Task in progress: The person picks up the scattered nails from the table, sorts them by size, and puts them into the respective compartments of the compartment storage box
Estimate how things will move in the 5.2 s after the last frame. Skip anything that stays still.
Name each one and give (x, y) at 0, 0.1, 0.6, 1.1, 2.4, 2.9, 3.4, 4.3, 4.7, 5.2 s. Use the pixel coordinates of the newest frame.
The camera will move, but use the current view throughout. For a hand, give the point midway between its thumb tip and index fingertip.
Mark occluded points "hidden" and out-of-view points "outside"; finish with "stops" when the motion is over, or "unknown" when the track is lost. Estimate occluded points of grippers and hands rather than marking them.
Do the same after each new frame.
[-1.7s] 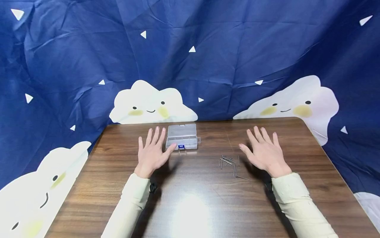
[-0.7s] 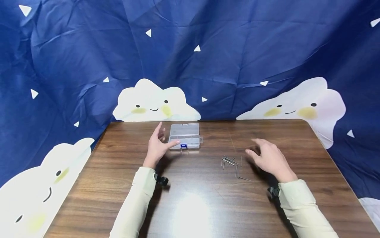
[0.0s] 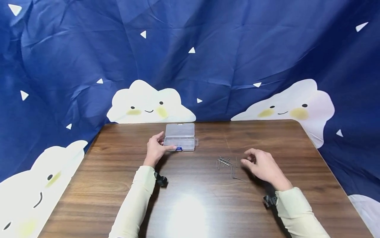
thin silver nail: (239, 179) (239, 179) (238, 178) (237, 177) (218, 151) (209, 147) (202, 145) (190, 140) (186, 138) (183, 139)
right hand: (247, 156) (247, 159) (246, 178) (247, 178) (227, 148) (218, 145) (209, 143) (197, 139) (193, 138) (190, 140)

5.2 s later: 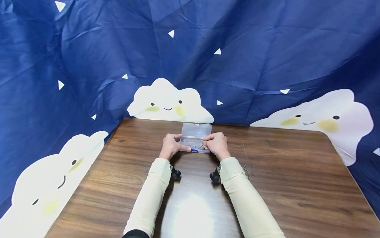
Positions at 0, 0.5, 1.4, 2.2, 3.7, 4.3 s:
thin silver nail: hidden hidden hidden hidden (240, 161) (226, 153)
right hand: (207, 142) (208, 141) (223, 146) (239, 155) (248, 163) (235, 154)

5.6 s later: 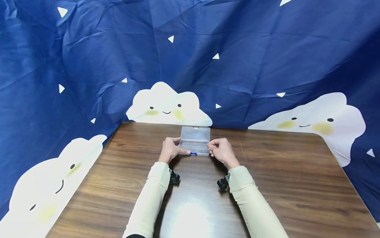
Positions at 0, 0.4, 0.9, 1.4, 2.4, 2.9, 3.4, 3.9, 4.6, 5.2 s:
thin silver nail: (205, 145) (201, 142) (198, 141) (196, 143) stops
right hand: (212, 146) (208, 143) (205, 141) (204, 141) (216, 146) (225, 150) (230, 156) (235, 166) (236, 169) (238, 163)

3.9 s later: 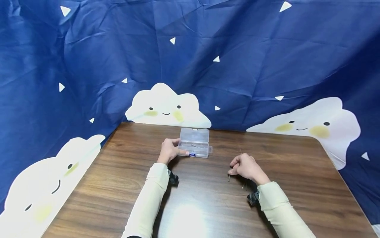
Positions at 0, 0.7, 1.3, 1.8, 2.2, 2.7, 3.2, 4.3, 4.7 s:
thin silver nail: (229, 176) (230, 174) (227, 171) (219, 158) (213, 154) (208, 151) (205, 149) (199, 144) (198, 143)
right hand: (234, 168) (235, 171) (237, 164) (230, 157) (221, 154) (217, 149) (215, 148) (209, 144) (207, 144)

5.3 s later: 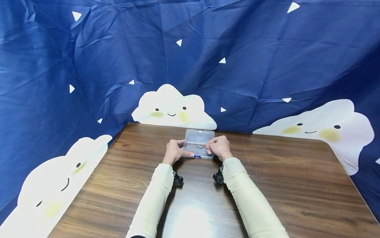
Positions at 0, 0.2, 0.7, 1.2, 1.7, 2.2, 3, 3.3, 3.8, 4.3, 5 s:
right hand: (210, 146) (211, 146) (212, 145) (217, 146) (224, 148) (231, 152) (241, 162) (244, 166) (246, 172) (246, 178) (249, 176)

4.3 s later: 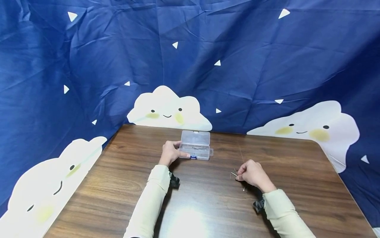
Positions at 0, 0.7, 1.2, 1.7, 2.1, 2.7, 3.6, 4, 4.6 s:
thin silver nail: (236, 175) (237, 173) (232, 164) (225, 160) (219, 158) (213, 155) (204, 151) (200, 150) (199, 150)
right hand: (241, 177) (244, 175) (240, 165) (234, 161) (228, 159) (221, 155) (211, 152) (209, 151) (208, 151)

